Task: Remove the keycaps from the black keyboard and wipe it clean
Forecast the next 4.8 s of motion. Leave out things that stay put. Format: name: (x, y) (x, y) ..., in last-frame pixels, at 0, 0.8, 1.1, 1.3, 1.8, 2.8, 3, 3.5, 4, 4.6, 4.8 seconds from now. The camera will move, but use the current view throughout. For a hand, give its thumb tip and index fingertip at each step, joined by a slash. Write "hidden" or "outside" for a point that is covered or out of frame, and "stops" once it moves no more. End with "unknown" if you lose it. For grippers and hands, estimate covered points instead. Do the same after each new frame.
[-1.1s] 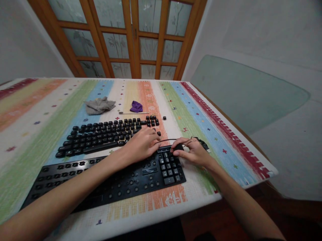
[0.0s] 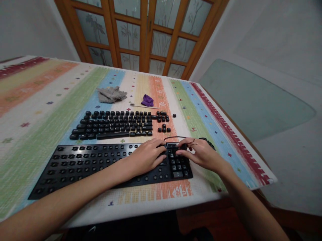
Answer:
black-handled wire keycap puller: (184, 147) (187, 143) (200, 138) (198, 140) (199, 142) (209, 137) (208, 137) (204, 135) (207, 132) (199, 138) (202, 135)
black keycap: (176, 151) (176, 151) (180, 145) (180, 146) (180, 144) (187, 136) (187, 137) (186, 134) (187, 132) (184, 134) (182, 129)
left hand: (165, 156)/(166, 154) (166, 156)/(166, 154) (166, 157)/(166, 154) (168, 156)/(170, 149) (183, 150)/(181, 142) (192, 142)/(185, 135) (190, 142)/(188, 136) (186, 137)/(189, 135) (187, 136)/(189, 132) (185, 138)/(183, 139) (185, 133)/(184, 132)
right hand: (178, 152)/(176, 149) (179, 147)/(179, 146) (193, 140)/(191, 143) (191, 144)/(189, 142) (191, 147)/(189, 143) (206, 141)/(201, 136) (204, 140)/(200, 136) (200, 137)/(197, 132) (207, 133)/(199, 131) (192, 138)/(189, 137) (194, 135)/(193, 132)

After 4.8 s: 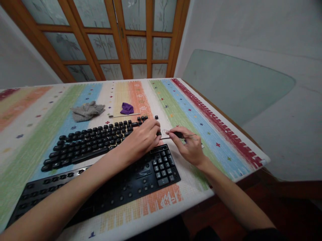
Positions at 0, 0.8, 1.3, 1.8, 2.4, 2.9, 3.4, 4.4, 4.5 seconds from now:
black-handled wire keycap puller: (178, 135) (183, 131) (182, 132) (181, 136) (175, 145) (171, 148) (171, 144) (175, 137) (175, 138)
black keycap: (158, 133) (158, 115) stops
left hand: (161, 136)/(161, 135) (161, 117)/(161, 117) (160, 117)/(160, 116) (155, 121)/(156, 120) (155, 164)/(157, 157) (155, 164)/(158, 157) (155, 165)/(156, 159) (158, 161)/(159, 153) (160, 156)/(161, 147)
right hand: (171, 136)/(169, 134) (176, 132)/(175, 130) (175, 133)/(174, 130) (173, 140)/(172, 142) (169, 150)/(169, 149) (165, 154)/(167, 154) (165, 150)/(165, 150) (169, 142)/(168, 143) (170, 143)/(168, 142)

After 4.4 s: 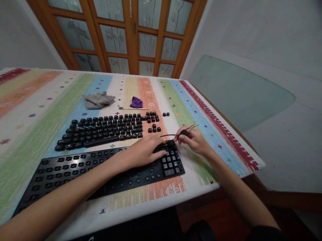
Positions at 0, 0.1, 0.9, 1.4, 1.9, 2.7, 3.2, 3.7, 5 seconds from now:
black-handled wire keycap puller: (184, 133) (185, 133) (189, 132) (187, 132) (187, 134) (185, 134) (185, 134) (184, 135) (193, 140)
black keycap: (170, 143) (170, 143) (172, 136) (169, 113) stops
left hand: (166, 153)/(166, 147) (168, 148)/(169, 141) (173, 139)/(175, 137) (172, 116)/(172, 115) (172, 114)/(171, 115) (168, 115)/(168, 115) (170, 115)/(169, 115) (171, 115)/(171, 115) (170, 115)/(171, 112)
right hand: (179, 137)/(177, 138) (180, 137)/(177, 137) (184, 137)/(179, 135) (181, 134)/(179, 135) (181, 136)/(180, 136) (180, 137)/(178, 137) (179, 137)/(178, 137) (178, 138)/(177, 137) (188, 143)/(186, 142)

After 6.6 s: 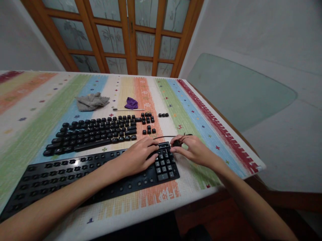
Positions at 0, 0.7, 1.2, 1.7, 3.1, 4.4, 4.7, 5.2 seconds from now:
black-handled wire keycap puller: (177, 143) (178, 139) (181, 134) (187, 139) (198, 132) (201, 140) (191, 146) (170, 152)
black keycap: (169, 150) (169, 150) (172, 146) (172, 145) (175, 118) (170, 114) stops
left hand: (158, 155)/(161, 152) (158, 155)/(160, 153) (158, 155)/(159, 153) (176, 152)/(174, 142) (173, 120)/(172, 118) (171, 115)/(170, 114) (166, 116)/(166, 116) (147, 157)/(150, 157)
right hand: (170, 150)/(170, 148) (172, 143)/(171, 146) (176, 136)/(175, 138) (185, 144)/(179, 139) (194, 131)/(189, 131) (198, 143)/(192, 141) (188, 151)/(183, 147) (164, 156)/(162, 153)

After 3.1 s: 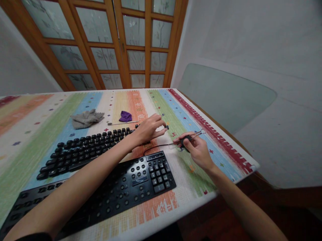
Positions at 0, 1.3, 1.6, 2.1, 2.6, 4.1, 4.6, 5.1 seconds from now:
black-handled wire keycap puller: (187, 139) (190, 147) (182, 154) (164, 161) (157, 165) (158, 148) (167, 151) (165, 145)
black keycap: (151, 169) (151, 169) (151, 169) (151, 169) hidden (151, 163) (147, 161) (145, 152)
left hand: (165, 129)/(164, 128) (164, 124)/(163, 123) (159, 126)/(159, 126) (142, 169)/(146, 168) (139, 176)/(145, 172) (138, 176)/(145, 172) (152, 168)/(150, 157) (146, 154)/(146, 154)
right hand: (183, 139)/(180, 139) (187, 150)/(183, 148) (179, 159)/(175, 156) (158, 167)/(156, 164) (149, 172)/(151, 168) (150, 153)/(153, 157) (159, 155)/(159, 153) (159, 145)/(159, 147)

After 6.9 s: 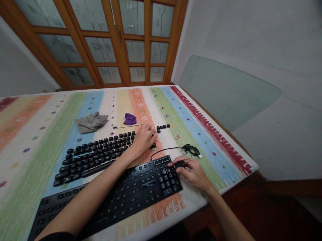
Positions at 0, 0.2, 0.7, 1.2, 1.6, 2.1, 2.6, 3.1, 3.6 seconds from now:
black-handled wire keycap puller: (179, 165) (176, 167) (169, 169) (169, 163) (176, 153) (177, 155) (179, 157) (182, 154) (189, 155)
black keycap: (168, 170) (168, 170) (168, 170) (168, 170) (168, 166) (166, 165) (166, 165) (162, 148) (165, 130)
left hand: (156, 135)/(155, 136) (156, 152)/(155, 154) (153, 169)/(156, 164) (153, 169)/(156, 164) (153, 169)/(156, 164) (164, 170)/(164, 162) (163, 168)/(166, 159) (163, 151)/(163, 148) (166, 133)/(166, 132)
right hand: (175, 169)/(171, 166) (172, 171)/(169, 169) (163, 176)/(163, 172) (163, 169)/(164, 168) (169, 154)/(170, 159) (174, 153)/(171, 157) (175, 155)/(172, 158) (178, 152)/(174, 156) (185, 153)/(180, 157)

